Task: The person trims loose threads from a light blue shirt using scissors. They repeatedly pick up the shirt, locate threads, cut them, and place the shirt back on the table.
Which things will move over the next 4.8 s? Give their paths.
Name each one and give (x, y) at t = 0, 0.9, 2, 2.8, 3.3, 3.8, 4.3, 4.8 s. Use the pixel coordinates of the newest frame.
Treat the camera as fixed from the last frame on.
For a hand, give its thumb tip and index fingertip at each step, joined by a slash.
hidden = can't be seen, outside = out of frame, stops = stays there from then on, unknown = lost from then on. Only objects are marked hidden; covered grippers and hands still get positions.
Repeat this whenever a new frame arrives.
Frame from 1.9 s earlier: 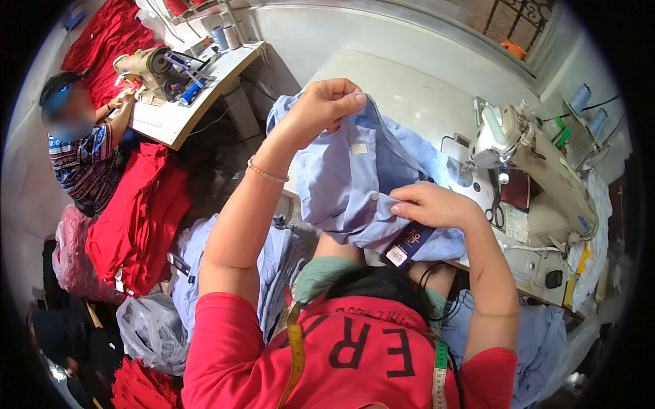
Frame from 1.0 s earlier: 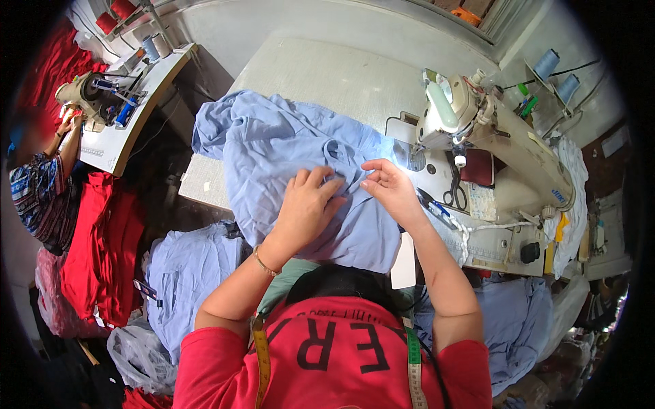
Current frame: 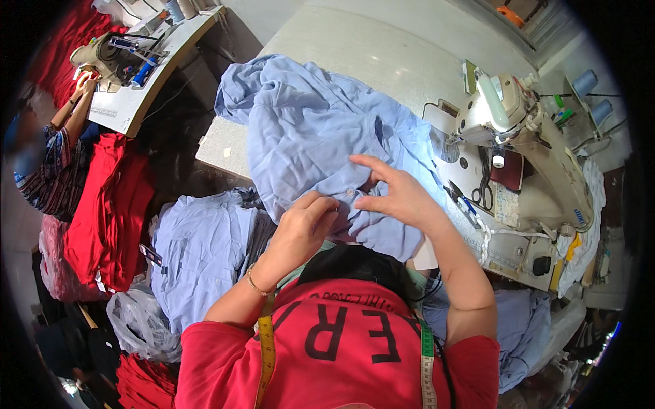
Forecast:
light blue shirt: (322, 143) (407, 141) (372, 133) (370, 129) stops
black-bladed thread snips: (463, 201) (463, 201) (453, 200) (427, 188) (427, 191) (422, 190) (416, 186) (414, 184)
left hand: (330, 219)/(333, 203) (392, 205)/(388, 183) (399, 175)/(393, 183) (407, 178)/(395, 190) (408, 177)/(392, 189) stops
right hand: (362, 202)/(357, 166) (376, 209)/(382, 144) (454, 208)/(452, 200) (427, 200)/(433, 191) (420, 196)/(423, 185) (416, 196)/(421, 183) (415, 197)/(423, 185) (413, 191)/(420, 185)

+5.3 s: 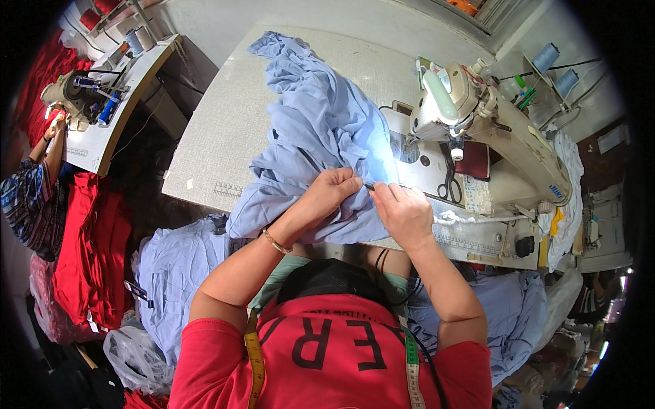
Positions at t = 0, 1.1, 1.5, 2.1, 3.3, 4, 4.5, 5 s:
black-bladed thread snips: (372, 188) (380, 191) (383, 194) (379, 194) (392, 190) (369, 183) stops
left hand: (364, 181)/(354, 194) (361, 184)/(354, 196) (363, 185)/(353, 198) (362, 184)/(353, 198) (340, 171)/(342, 177) (339, 168)/(345, 170) (347, 179)/(348, 166) (349, 179)/(350, 165)

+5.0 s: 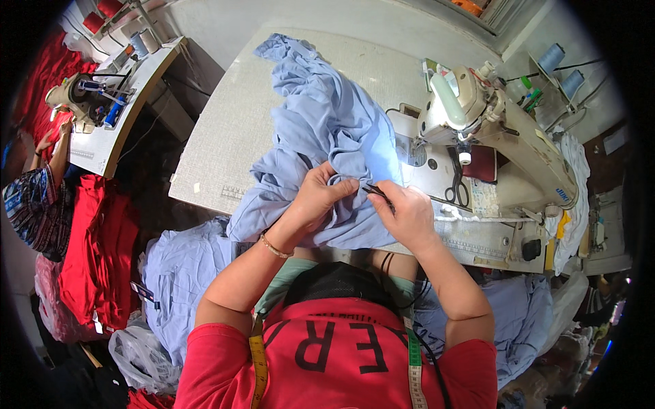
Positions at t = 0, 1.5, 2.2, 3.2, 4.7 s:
black-bladed thread snips: (377, 191) (369, 189) (386, 193) (402, 193) (377, 195)
left hand: (357, 183)/(358, 169) (360, 185)/(361, 171) (376, 221)/(380, 190) (360, 197)/(359, 190) (365, 193)/(365, 194)
right hand: (372, 198)/(380, 192) (368, 196)/(378, 194) (372, 193)/(372, 185) (384, 185)/(380, 191) (383, 206)/(386, 197)

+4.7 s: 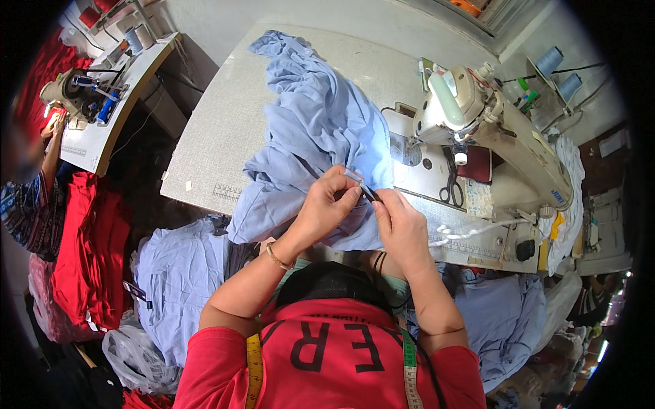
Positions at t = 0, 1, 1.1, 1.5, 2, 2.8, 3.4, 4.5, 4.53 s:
right hand: (377, 205)/(380, 196) (374, 204)/(376, 194) (373, 203)/(373, 197) (369, 201)/(375, 193) (369, 200)/(374, 192) (366, 198)/(373, 195) stops

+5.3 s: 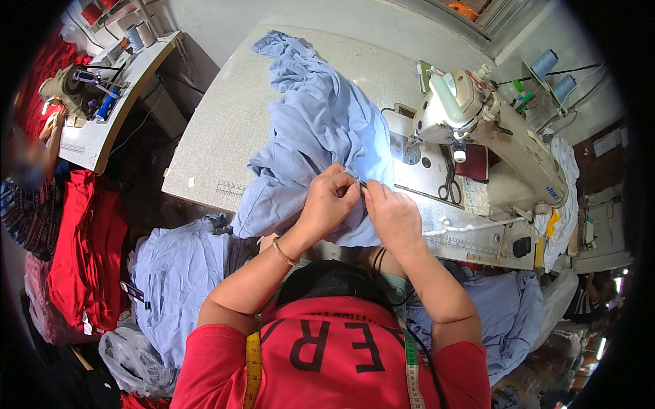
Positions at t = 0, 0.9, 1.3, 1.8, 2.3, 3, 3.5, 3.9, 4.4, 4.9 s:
black-bladed thread snips: (363, 184) (361, 183) (360, 183) (397, 172) (431, 196) (407, 187) (389, 181) (399, 179) stops
left hand: (356, 187)/(354, 190) (354, 187)/(350, 191) (355, 186)/(351, 190) (343, 170)/(349, 176) (409, 199)/(405, 196) (356, 203)/(355, 192) (344, 181)/(346, 175) (362, 182)/(359, 169) (367, 191)/(366, 190) (373, 189)/(367, 192)
right hand: (365, 193)/(373, 193) (369, 193)/(373, 190) (370, 191)/(375, 190) (389, 179)/(392, 163) (414, 194)/(409, 191) (445, 190)/(445, 184) (371, 179)/(367, 180) (377, 179)/(381, 182) (378, 185)/(376, 183) (383, 182)/(384, 184)

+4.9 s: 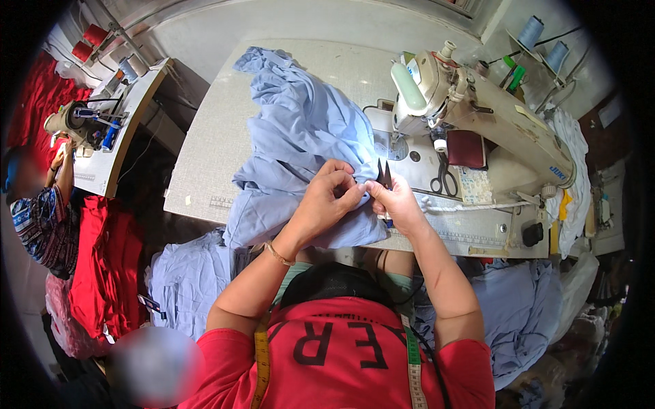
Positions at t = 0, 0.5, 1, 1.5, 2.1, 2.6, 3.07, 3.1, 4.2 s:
black-bladed thread snips: (385, 181) (384, 185) (392, 200) (365, 192) (361, 190) (363, 189) (359, 190) (359, 190) (372, 188)
right hand: (366, 182)/(370, 184) (366, 182)/(365, 184) (377, 177)/(372, 174) (369, 203)/(374, 195) (368, 201)/(371, 193) (366, 198)/(368, 186) (364, 202)/(366, 189) (365, 202)/(366, 189) (358, 191)/(366, 174)

